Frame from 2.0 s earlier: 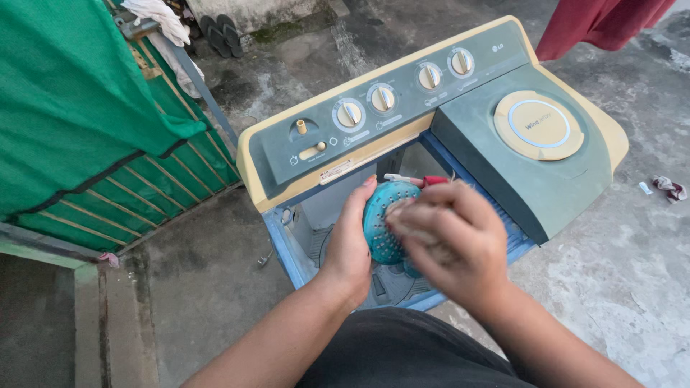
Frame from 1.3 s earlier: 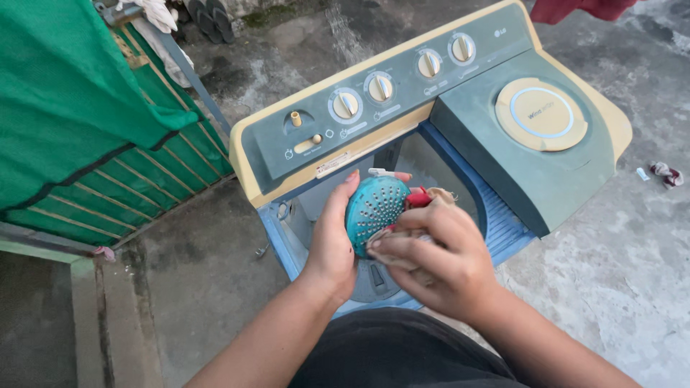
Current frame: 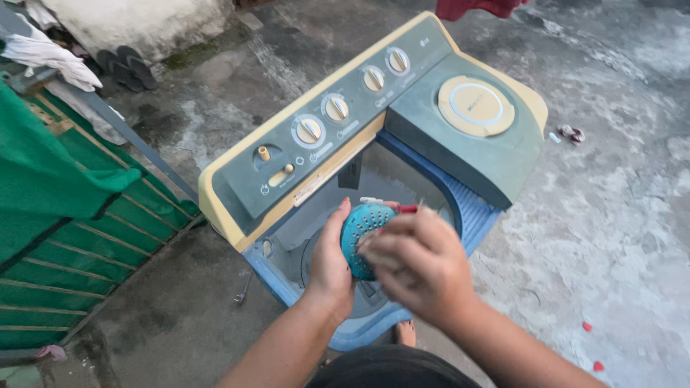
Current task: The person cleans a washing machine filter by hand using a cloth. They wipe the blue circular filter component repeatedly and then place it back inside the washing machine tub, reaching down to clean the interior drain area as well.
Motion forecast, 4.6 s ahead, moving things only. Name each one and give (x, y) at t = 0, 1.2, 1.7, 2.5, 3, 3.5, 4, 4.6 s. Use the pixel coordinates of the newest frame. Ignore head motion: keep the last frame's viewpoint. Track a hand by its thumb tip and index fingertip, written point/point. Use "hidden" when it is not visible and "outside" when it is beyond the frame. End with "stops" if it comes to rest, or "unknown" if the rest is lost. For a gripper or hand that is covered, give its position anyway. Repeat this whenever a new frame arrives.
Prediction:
round blue perforated filter: (364, 237) (374, 216) (378, 219) (378, 222) (377, 220) (406, 231) (383, 315) (389, 317)
beige and red cloth: (394, 239) (430, 220) (436, 222) (433, 237) (434, 227) (444, 209) (461, 206) (446, 186)
left hand: (340, 203)/(393, 207) (340, 189)/(379, 196) (359, 188)/(380, 196) (355, 190)/(378, 195) (352, 192)/(374, 195) (394, 208)/(397, 189) (351, 244)/(403, 227) (332, 268)/(380, 246)
right hand: (378, 263)/(375, 246) (415, 244)/(416, 223) (422, 223)/(422, 203) (415, 237)/(417, 217) (417, 229)/(415, 208) (433, 182)/(419, 178) (562, 69)/(514, 22) (558, 65)/(552, 24)

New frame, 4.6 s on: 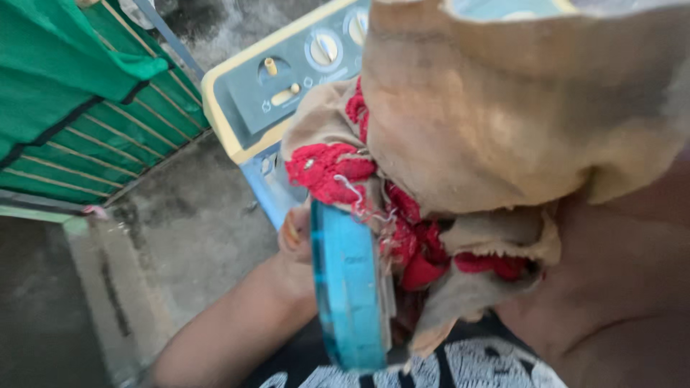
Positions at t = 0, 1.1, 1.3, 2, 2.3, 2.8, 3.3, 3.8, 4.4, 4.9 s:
round blue perforated filter: (349, 286) (382, 150) (371, 148) (350, 156) (361, 96) (377, 2) (367, 13) (365, 144) (366, 151) (369, 158)
beige and red cloth: (464, 162) (460, 127) (456, 146) (387, 184) (394, 131) (423, 42) (413, 32) (377, 158) (386, 166) (387, 171)
left hand: (304, 216)/(367, 209) (363, 130)/(381, 123) (358, 128)/(368, 118) (318, 119)/(363, 123) (341, 46)/(383, 57) outside outside (357, 126)/(384, 124) (354, 129)/(384, 130) (362, 135)/(384, 141)
right hand: (685, 21)/outside (444, 120)/(459, 81) (434, 142)/(455, 107) (379, 162)/(385, 138) (374, 89)/(393, 72) outside (396, 3)/outside (367, 152)/(375, 143) (380, 154)/(387, 146) (381, 158)/(389, 152)

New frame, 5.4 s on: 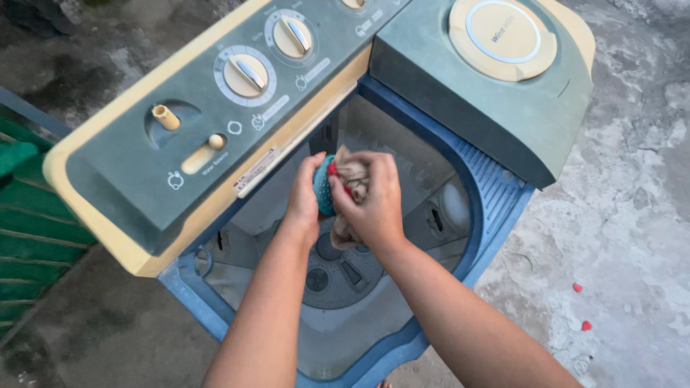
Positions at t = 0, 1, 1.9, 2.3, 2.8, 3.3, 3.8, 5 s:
round blue perforated filter: (323, 185) (318, 176) (306, 179) (320, 191) (337, 180) (317, 178) (327, 170) (322, 164)
beige and red cloth: (349, 189) (341, 205) (334, 211) (343, 202) (356, 195) (344, 204) (352, 194) (338, 199)
left hand: (311, 154)/(331, 152) (293, 154)/(333, 153) (276, 146)/(318, 159) (290, 147)/(321, 162) (322, 146)/(343, 164) (301, 147)/(326, 166) (314, 138)/(333, 145) (310, 145)/(336, 147)
right hand: (334, 179)/(353, 159) (327, 197)/(331, 180) (313, 208)/(319, 191) (329, 186)/(332, 174) (350, 167)/(355, 160) (328, 187)/(333, 177) (336, 178)/(343, 168) (321, 191)/(327, 179)

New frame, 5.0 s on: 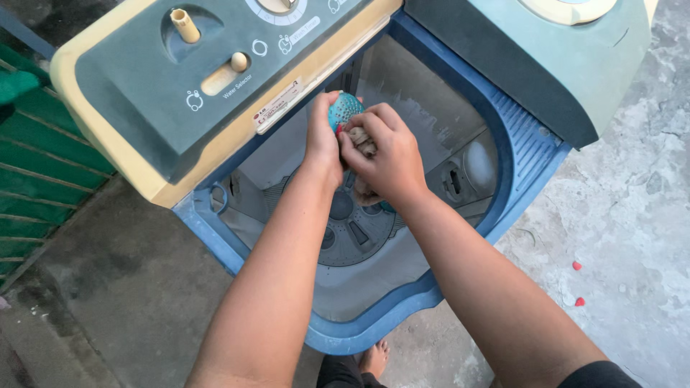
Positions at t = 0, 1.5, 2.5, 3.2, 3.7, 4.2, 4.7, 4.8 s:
round blue perforated filter: (344, 114) (349, 129) (351, 119) (350, 123) (348, 117) (346, 122) stops
beige and red cloth: (361, 149) (376, 133) (364, 141) (371, 143) (361, 156) (364, 148) (370, 147) (374, 145)
right hand: (344, 139)/(352, 126) (366, 108)/(376, 100) (345, 132)/(353, 119) (351, 128)/(357, 116) (341, 142)/(346, 129) (344, 130)/(354, 121) (351, 130)/(359, 123) (360, 118)/(369, 114)

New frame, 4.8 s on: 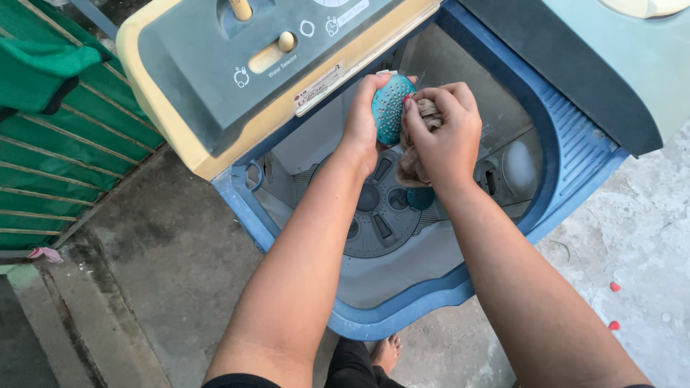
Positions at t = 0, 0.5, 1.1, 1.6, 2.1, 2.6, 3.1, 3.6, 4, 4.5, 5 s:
round blue perforated filter: (391, 109) (390, 107) (388, 105) (393, 100) (393, 100) (394, 96) (393, 102) (393, 118) (384, 119) (406, 127) hidden
beige and red cloth: (418, 131) (417, 130) (412, 136) (408, 136) (408, 136) (409, 132) (411, 126) (420, 130) (418, 115) (426, 119) (409, 130)
left hand: (381, 75)/(412, 77) (383, 74)/(410, 76) (382, 75)/(408, 74) (388, 78)/(408, 79) (391, 79)/(410, 84) (388, 76)/(412, 77) (391, 78)/(410, 89) (396, 66)/(423, 90) (383, 73)/(420, 94) (399, 72)/(436, 85) (398, 100)/(429, 113)
right hand: (407, 103)/(418, 100) (405, 107)/(414, 102) (394, 116)/(404, 108) (392, 116)/(402, 110) (391, 120)/(400, 111) (392, 118)/(401, 108) (400, 106)/(410, 98) (411, 99)/(422, 96) (409, 102)/(430, 80) (435, 88)/(452, 88) (413, 94)/(431, 100)

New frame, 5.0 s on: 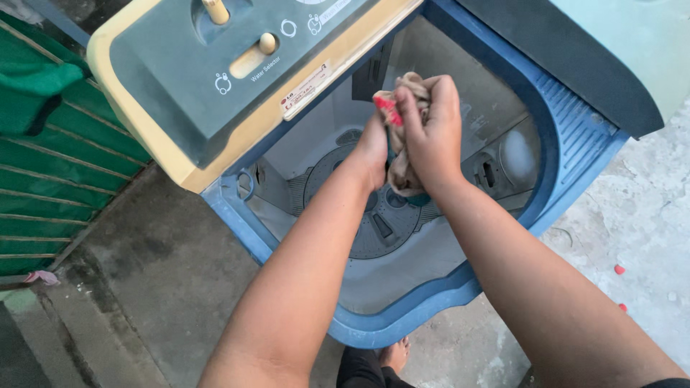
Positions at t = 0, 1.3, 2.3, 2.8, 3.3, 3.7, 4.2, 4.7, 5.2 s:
round blue perforated filter: hidden (377, 116) (372, 121) (403, 158) (365, 121) (395, 156) (364, 115) (392, 132) (385, 133)
beige and red cloth: (401, 129) (400, 136) (396, 149) (411, 139) (396, 151) (402, 140) (398, 154) (409, 159) (408, 168)
left hand: (387, 99)/(421, 109) (362, 74)/(400, 72) (358, 86)/(390, 82) (399, 100)/(434, 112) (348, 89)/(381, 86) (385, 93)/(413, 100) (343, 87)/(375, 86) (377, 99)/(402, 107) (370, 99)/(391, 109)
right hand: (401, 92)/(421, 97) (401, 101)/(419, 99) (393, 111)/(409, 110) (409, 96)/(430, 103) (390, 117)/(406, 114) (397, 102)/(417, 103) (396, 122)/(406, 114) (404, 118)/(416, 118) (400, 129)/(410, 130)

